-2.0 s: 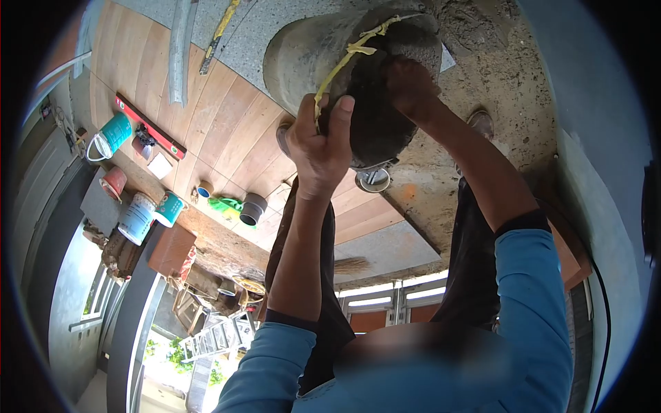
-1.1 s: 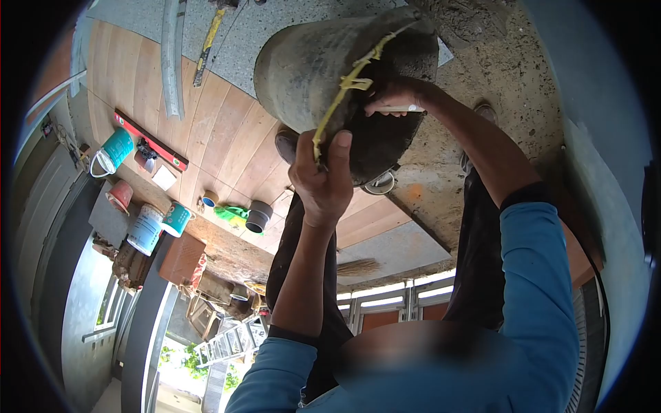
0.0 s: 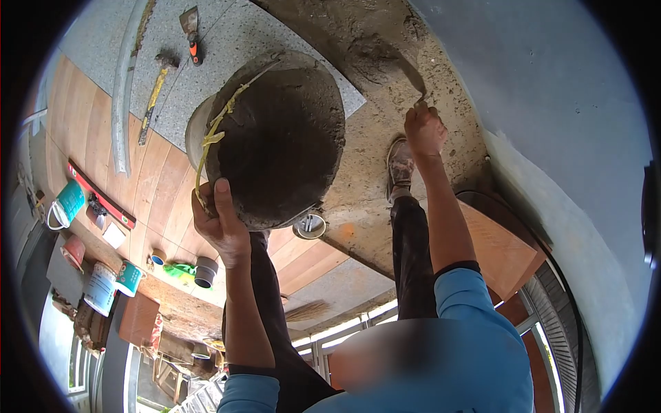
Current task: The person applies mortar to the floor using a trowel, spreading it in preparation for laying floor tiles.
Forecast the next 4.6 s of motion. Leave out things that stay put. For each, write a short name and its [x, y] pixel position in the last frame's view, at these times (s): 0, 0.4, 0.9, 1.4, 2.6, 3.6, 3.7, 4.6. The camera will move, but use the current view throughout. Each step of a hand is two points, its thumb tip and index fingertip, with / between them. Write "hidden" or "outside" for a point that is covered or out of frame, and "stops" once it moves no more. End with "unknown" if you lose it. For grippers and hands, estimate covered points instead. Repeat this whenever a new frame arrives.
gray mortar bucket with yellow cord handle: [268, 139] [270, 134] [280, 126] [283, 125] [240, 152] [249, 161] [249, 160] [260, 161]
mortar-covered trowel: [418, 91] [404, 93] [426, 69] [432, 70] [259, 141] hidden hidden [283, 155]
left hand: [219, 180]/[220, 187] [215, 175]/[219, 183] [219, 169]/[223, 176] [218, 167]/[223, 175] [185, 181]/[190, 187] [206, 176]/[207, 183] [200, 176]/[202, 184] [221, 171]/[220, 177]
right hand: [416, 110]/[418, 112] [408, 111]/[411, 116] [427, 82]/[427, 88] [430, 76]/[428, 84] [285, 165]/[287, 163] [281, 170]/[268, 155] [298, 172]/[287, 162] [288, 162]/[285, 159]

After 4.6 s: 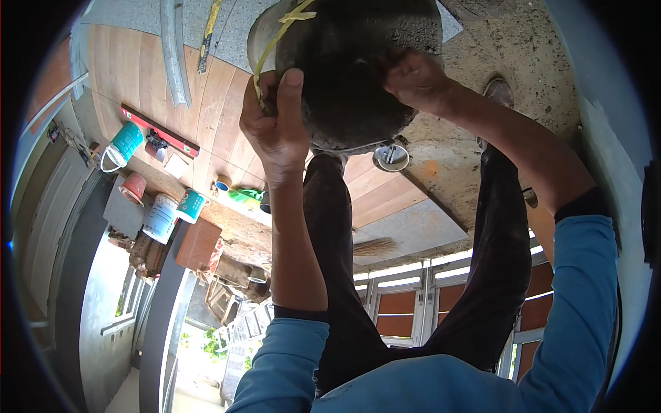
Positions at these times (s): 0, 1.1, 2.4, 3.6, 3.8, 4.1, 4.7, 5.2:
gray mortar bucket with yellow cord handle: [349, 62] [347, 58] [355, 52] [370, 36] [371, 39] [368, 38] [358, 33] [323, 53]
mortar-covered trowel: [372, 70] hidden [416, 67] [519, 45] [513, 28] [504, 29] [492, 38] [447, 70]
left hand: [294, 72]/[293, 82] [305, 59]/[299, 75] [386, 109]/[370, 117] [330, 84]/[325, 93] [326, 82]/[321, 96] [319, 79]/[314, 95] [288, 79]/[293, 88] [282, 101]/[266, 90]
right hand: [378, 79]/[373, 75] [390, 61]/[381, 44] [386, 69]/[396, 66] [522, 76]/[523, 83] [512, 52]/[517, 58] [505, 52]/[510, 55] [494, 65]/[495, 68] [465, 121]/[470, 120]

